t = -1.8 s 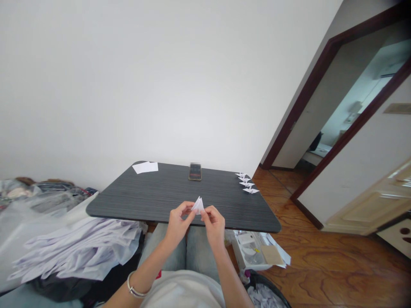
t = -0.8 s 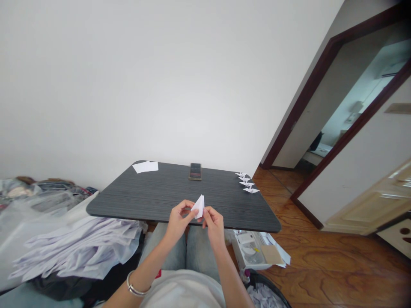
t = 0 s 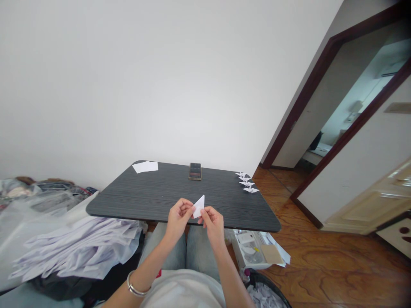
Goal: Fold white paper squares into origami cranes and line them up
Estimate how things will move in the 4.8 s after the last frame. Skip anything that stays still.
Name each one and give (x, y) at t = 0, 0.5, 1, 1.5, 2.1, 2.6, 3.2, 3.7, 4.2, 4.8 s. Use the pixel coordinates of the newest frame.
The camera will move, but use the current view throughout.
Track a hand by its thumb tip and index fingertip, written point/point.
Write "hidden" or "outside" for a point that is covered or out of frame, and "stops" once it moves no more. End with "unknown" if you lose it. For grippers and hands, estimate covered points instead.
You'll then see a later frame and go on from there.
left hand: (196, 208)/(193, 208) (196, 208)/(196, 203) (197, 211)/(197, 210) (195, 210)/(198, 212) (198, 212)/(193, 212) (194, 207)/(189, 210) (201, 215)/(197, 210) (198, 214)/(195, 211) (199, 214)/(198, 212) (196, 210)/(194, 209)
right hand: (202, 209)/(199, 215) (200, 212)/(203, 205) (203, 210)/(202, 211) (202, 212)/(202, 214) (201, 212)/(204, 208) (199, 213)/(204, 204) (203, 209)/(200, 210) stops

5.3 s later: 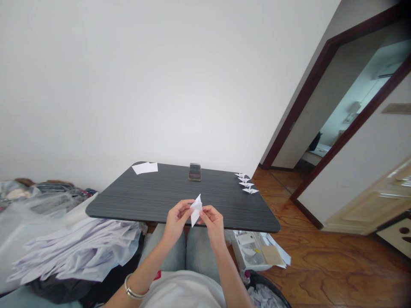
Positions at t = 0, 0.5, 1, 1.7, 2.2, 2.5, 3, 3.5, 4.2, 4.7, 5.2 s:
partly folded white paper crane: (196, 210) (197, 210) (196, 211) (197, 212) (195, 214) (195, 215) (196, 216) (194, 218) (194, 217) (196, 215) (195, 210)
left hand: (194, 209)/(195, 204) (192, 208)/(196, 211) (196, 213)/(196, 211) (196, 210)/(193, 213) (197, 212)/(192, 212) (197, 212)/(193, 206) (195, 211)/(194, 203) (195, 209)/(194, 214) (194, 207)/(193, 216) (198, 212)/(191, 220) (196, 209)/(190, 216)

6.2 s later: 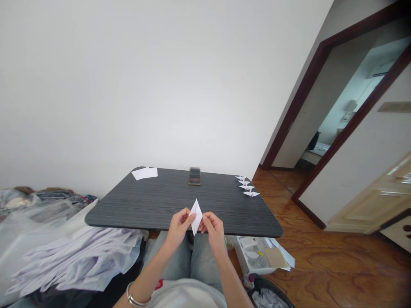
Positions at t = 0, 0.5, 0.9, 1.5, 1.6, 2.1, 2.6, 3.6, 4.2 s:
left hand: (197, 215)/(192, 222) (197, 215)/(192, 222) (191, 208)/(193, 216) (200, 211)/(194, 216) (199, 210)/(193, 216) (194, 209)/(191, 208) (195, 211)/(194, 213) (198, 219)/(197, 219) (196, 218)/(193, 215)

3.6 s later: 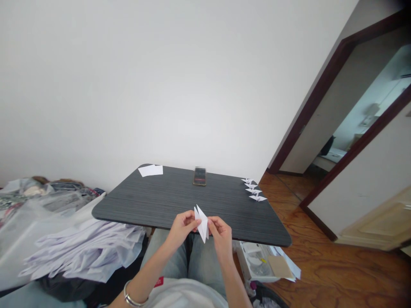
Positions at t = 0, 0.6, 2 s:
partly folded white paper crane: (202, 223) (202, 219) (208, 216)

